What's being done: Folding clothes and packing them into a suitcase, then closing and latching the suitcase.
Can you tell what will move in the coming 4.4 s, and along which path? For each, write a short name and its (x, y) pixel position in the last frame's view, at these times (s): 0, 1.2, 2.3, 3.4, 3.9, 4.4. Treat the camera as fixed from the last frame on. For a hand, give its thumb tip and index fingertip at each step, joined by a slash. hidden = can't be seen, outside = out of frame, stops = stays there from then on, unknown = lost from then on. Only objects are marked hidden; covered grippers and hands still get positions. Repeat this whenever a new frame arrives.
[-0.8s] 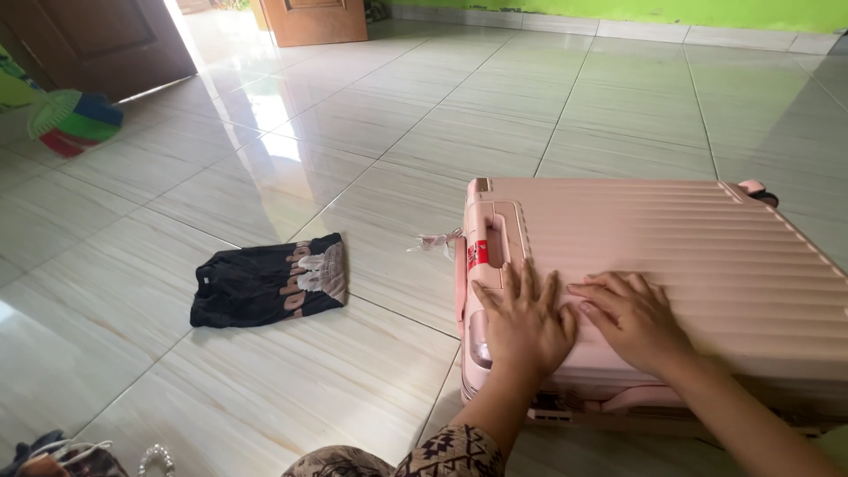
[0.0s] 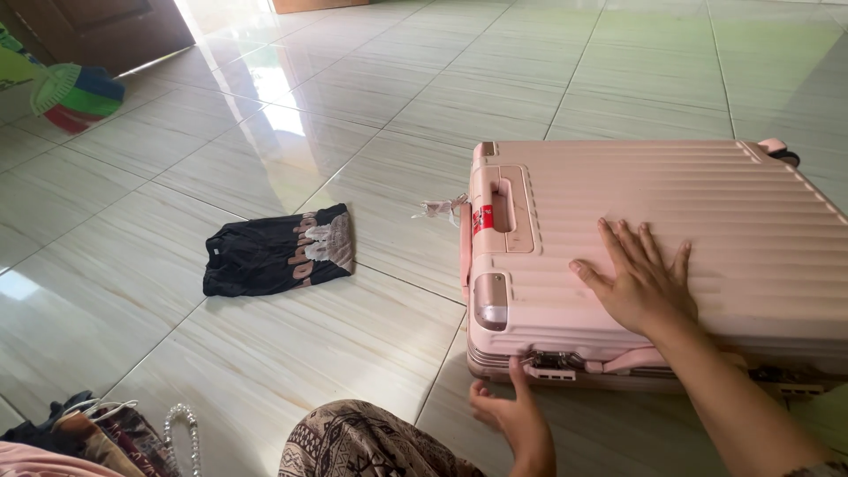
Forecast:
pink hard-shell suitcase: (656, 248) (653, 248) (613, 247) (621, 244) (619, 247) (640, 254)
left hand: (522, 358)/(489, 371) (518, 354)/(510, 368) (809, 273)/(794, 236) (793, 276)/(785, 238) (799, 289)/(776, 248) (549, 262)/(513, 226)
right hand: (574, 267)/(607, 219) (570, 266)/(598, 228) (764, 360)/(726, 355) (759, 314)/(732, 289) (762, 313)/(734, 295) (773, 309)/outside

